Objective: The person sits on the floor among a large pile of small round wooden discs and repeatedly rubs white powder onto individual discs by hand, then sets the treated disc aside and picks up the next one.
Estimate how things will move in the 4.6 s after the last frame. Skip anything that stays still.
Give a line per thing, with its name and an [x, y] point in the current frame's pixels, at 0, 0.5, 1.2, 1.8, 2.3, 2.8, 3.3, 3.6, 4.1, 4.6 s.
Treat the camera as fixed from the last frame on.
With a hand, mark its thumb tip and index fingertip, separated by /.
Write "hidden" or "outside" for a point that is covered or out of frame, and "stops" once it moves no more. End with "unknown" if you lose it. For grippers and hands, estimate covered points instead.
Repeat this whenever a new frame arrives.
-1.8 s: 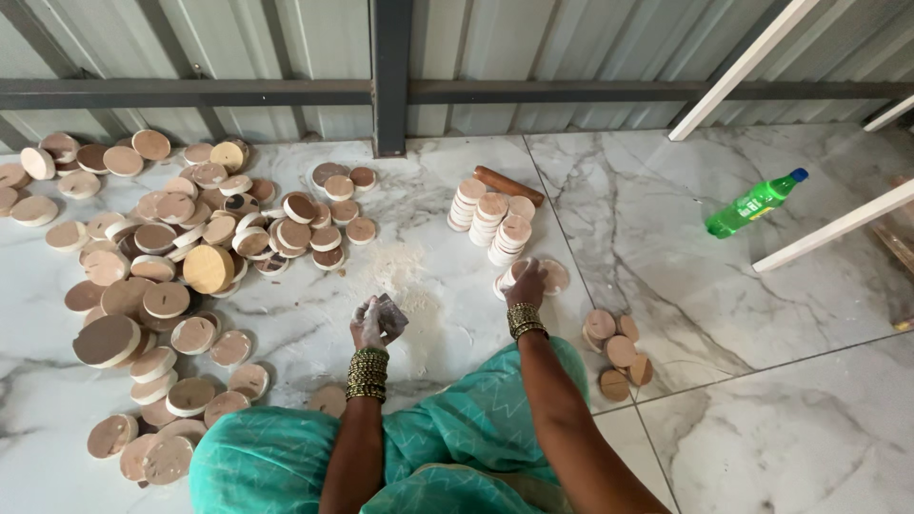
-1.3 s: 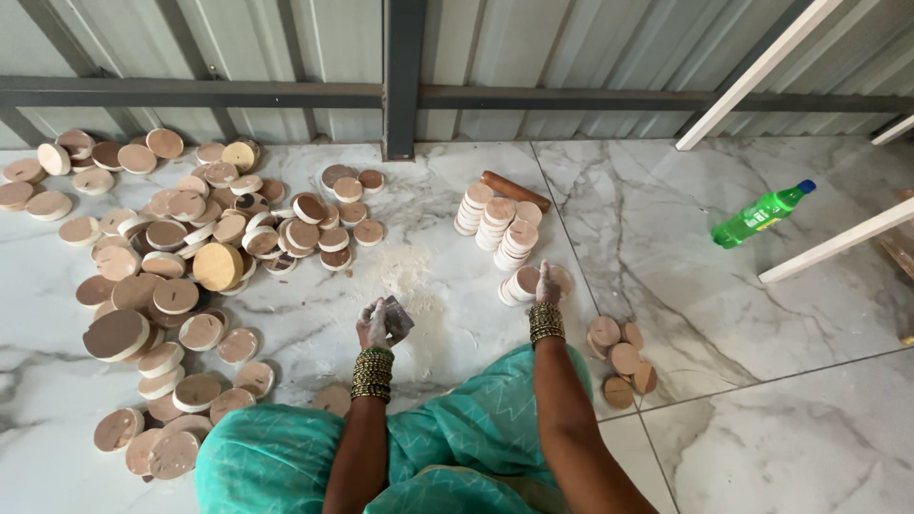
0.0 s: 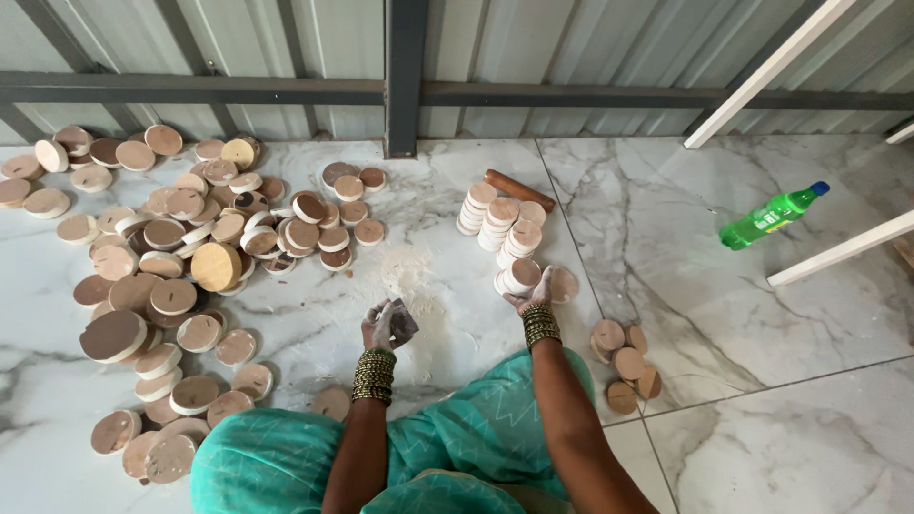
dark sandpaper piece: [403, 323] [402, 323] [398, 315] [428, 337] [423, 293] [409, 331] [346, 357] [378, 304] [425, 301] [415, 302]
tan wooden disc with white rim: [251, 381] [251, 381] [251, 381] [251, 381] [251, 381] [254, 352] [257, 324] [231, 288] [408, 319] [398, 321]
tan wooden disc: [330, 404] [330, 404] [330, 404] [330, 404] [330, 404] [330, 404] [283, 357] [271, 343] stops
left hand: [393, 298]/[390, 295] [391, 297]/[390, 294] [390, 290]/[381, 290] [356, 268]/[349, 259] [275, 343]/[274, 323] [280, 362]/[295, 327] [286, 333]/[275, 300] [270, 277]/[269, 257] [407, 289]/[411, 294] [393, 292]/[402, 298]
right hand: [560, 254]/[528, 261] [554, 245]/[532, 253] [544, 249]/[551, 249] [420, 347]/[410, 334] [419, 299]/[421, 292] [406, 334]/[407, 328] [344, 369]/[319, 365] [370, 303]/[361, 290] [426, 292]/[421, 271] [407, 300]/[402, 289]

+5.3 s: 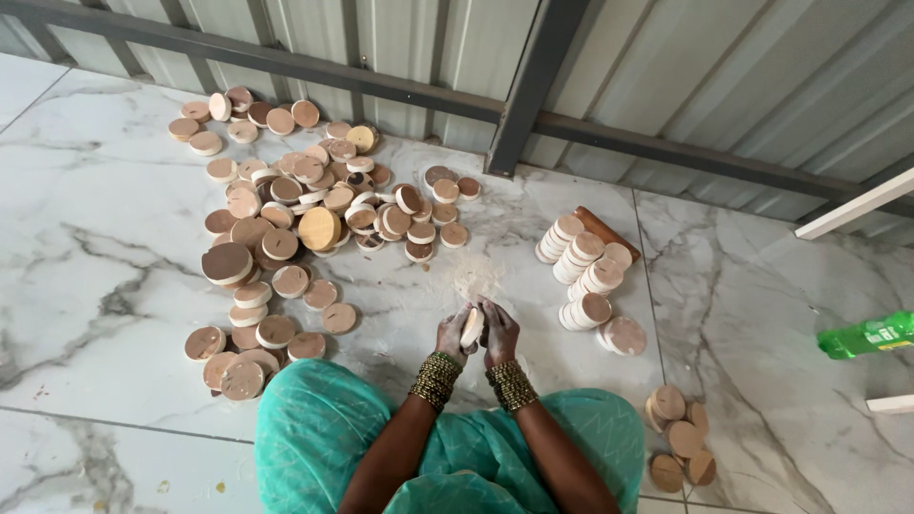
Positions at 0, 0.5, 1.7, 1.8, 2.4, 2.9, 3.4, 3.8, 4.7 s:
dark sandpaper piece: [484, 323] [465, 333] [470, 332] [478, 320] [476, 311] [476, 311] [483, 312] [455, 326] [470, 329]
tan wooden disc with white rim: [471, 327] [450, 320] [455, 321] [463, 328] [458, 326] [463, 330] [464, 313] [443, 318] [453, 324]
left hand: [467, 301]/[475, 309] [441, 293]/[458, 311] [449, 292]/[461, 307] [455, 293]/[467, 309] [474, 320]/[460, 294] [457, 295]/[467, 309] [458, 298]/[467, 296] [433, 296]/[449, 291] [445, 301]/[458, 311]
right hand: [485, 299]/[479, 294] [453, 330]/[464, 314] [464, 322]/[467, 316] [470, 309]/[471, 306] [463, 304]/[462, 302] [469, 304]/[466, 302] [480, 306]/[481, 289] [453, 331]/[452, 307] [464, 318]/[468, 314]

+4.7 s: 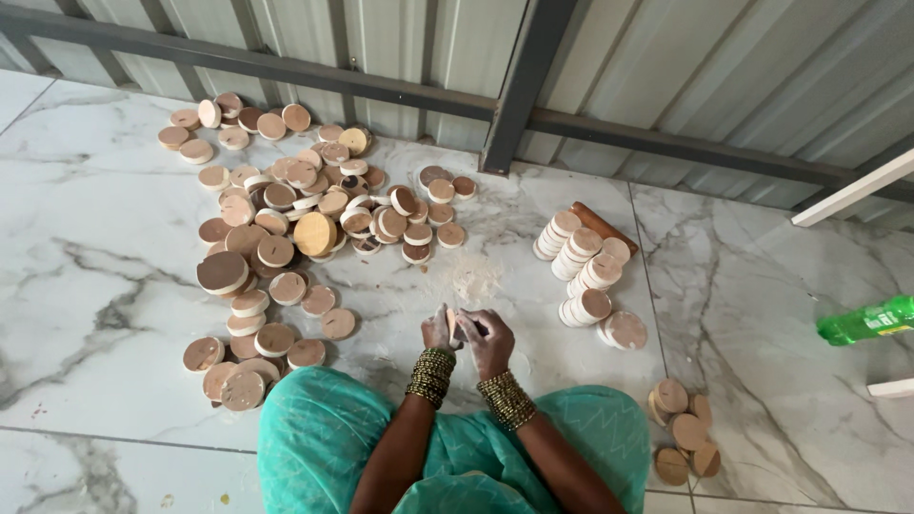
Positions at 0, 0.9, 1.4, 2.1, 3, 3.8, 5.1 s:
dark sandpaper piece: [470, 328] [476, 308] [482, 309] [467, 328] [473, 307] [477, 307] [465, 311]
tan wooden disc with white rim: [453, 324] [460, 331] [471, 326] [453, 323] [464, 327] [463, 313] [454, 307]
right hand: [464, 318]/[468, 313] [472, 299]/[471, 301] [478, 298]/[477, 294] [462, 318]/[465, 309] [469, 295]/[473, 293] [468, 307]/[479, 280] [463, 320]/[460, 295]

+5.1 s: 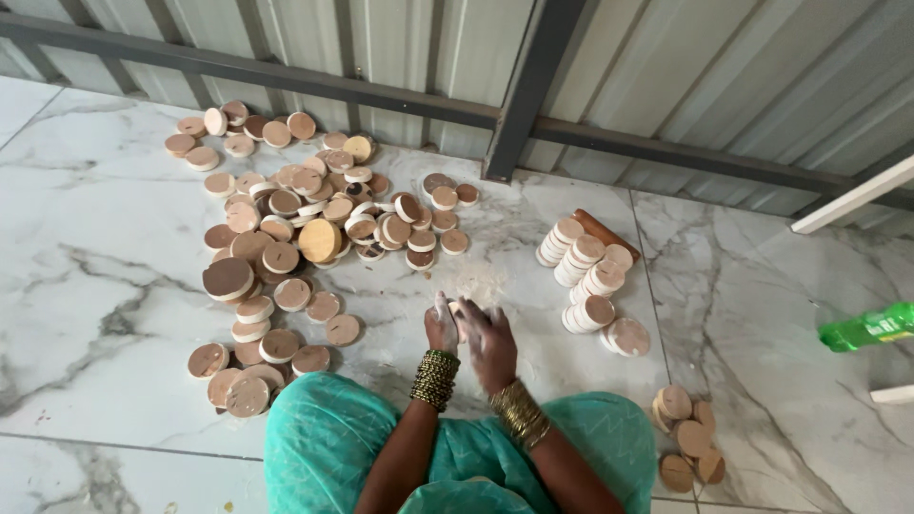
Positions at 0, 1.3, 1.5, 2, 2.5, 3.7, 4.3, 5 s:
tan wooden disc with white rim: [457, 314] [464, 314] [454, 309] [457, 315] [444, 311] [437, 309] [440, 310] [449, 319]
left hand: [442, 294]/[464, 309] [430, 298]/[469, 286] [428, 290]/[462, 278] [441, 292]/[462, 291] [425, 290]/[442, 289] [409, 290]/[425, 289] [415, 291]/[430, 291] [428, 292]/[443, 294]
right hand: [466, 327]/[463, 301] [458, 331]/[462, 305] [457, 336]/[465, 301] [462, 329]/[461, 303] [458, 334]/[459, 306] [461, 333]/[457, 308] [464, 306]/[474, 301] [467, 325]/[473, 314]

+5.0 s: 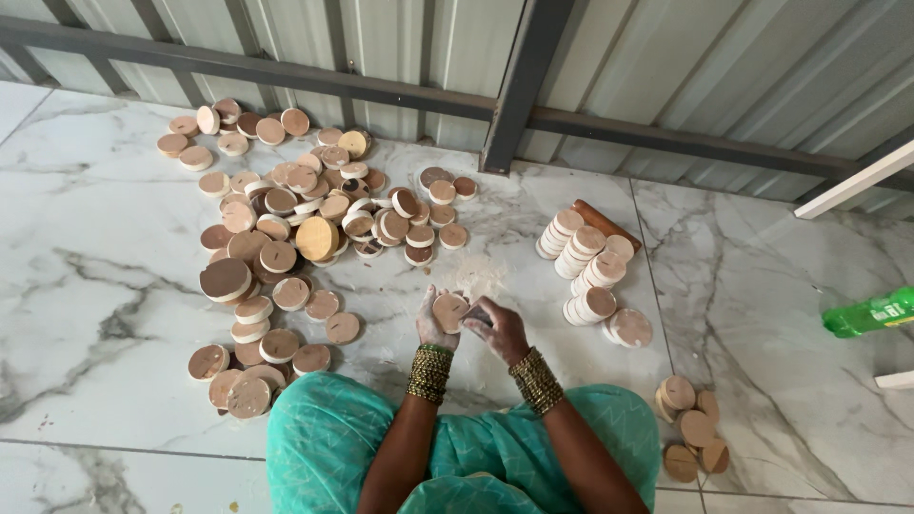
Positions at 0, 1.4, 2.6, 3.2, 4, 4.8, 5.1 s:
dark sandpaper piece: [478, 314] [479, 313] [486, 308] [495, 308] [481, 339] [599, 331] [599, 335]
tan wooden disc with white rim: [450, 313] [449, 309] [457, 309] [469, 313] [492, 334] [596, 302] [596, 302]
left hand: [429, 286]/[443, 288] [427, 288]/[441, 291] [439, 290]/[451, 292] [453, 289]/[467, 279] [459, 312]/[439, 302] [453, 326]/[442, 315] [453, 327]/[443, 317]
right hand: [468, 318]/[474, 308] [470, 305]/[471, 308] [479, 297]/[480, 303] [483, 301]/[497, 298] [484, 327]/[489, 316] [604, 305]/[614, 307] [611, 312]/[615, 311]

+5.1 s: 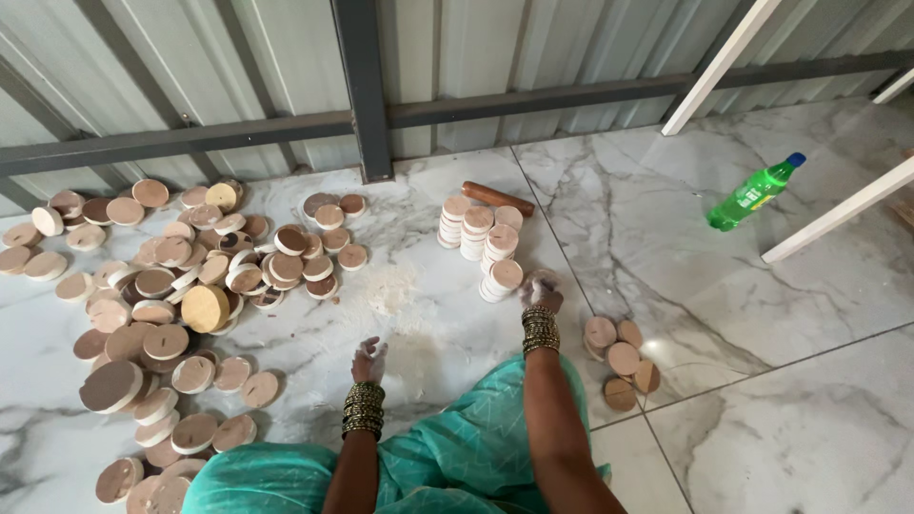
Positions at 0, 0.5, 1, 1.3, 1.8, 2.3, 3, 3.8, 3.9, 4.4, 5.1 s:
dark sandpaper piece: [526, 294] [504, 302] [506, 300] hidden hidden hidden hidden hidden [442, 302] [418, 313] [408, 324]
tan wooden disc: [260, 388] [260, 388] [260, 388] [260, 388] [264, 380] [327, 297] [576, 321] [566, 342] stops
tan wooden disc with white rim: [231, 373] [231, 373] [231, 373] [231, 373] [231, 373] [231, 373] [243, 357] [286, 344] [306, 341] [379, 323] [389, 335]
left hand: [390, 334]/[378, 328] [388, 335]/[377, 330] [395, 329]/[385, 323] [385, 323]/[370, 317] [275, 350]/[257, 350] [351, 302]/[323, 275] [272, 333]/[245, 335] [294, 312]/[280, 313] [324, 307]/[306, 302] [353, 304]/[382, 297] [377, 306]/[406, 319]
right hand: [529, 270]/[533, 267] [505, 276]/[492, 276] [504, 272]/[491, 269] [519, 267]/[505, 267] [561, 265]/[546, 271] [523, 247]/[519, 238] [591, 309]/[605, 311] [453, 276]/[458, 264] [427, 303]/[424, 291] [414, 307]/[414, 301] [407, 325]/[406, 309]

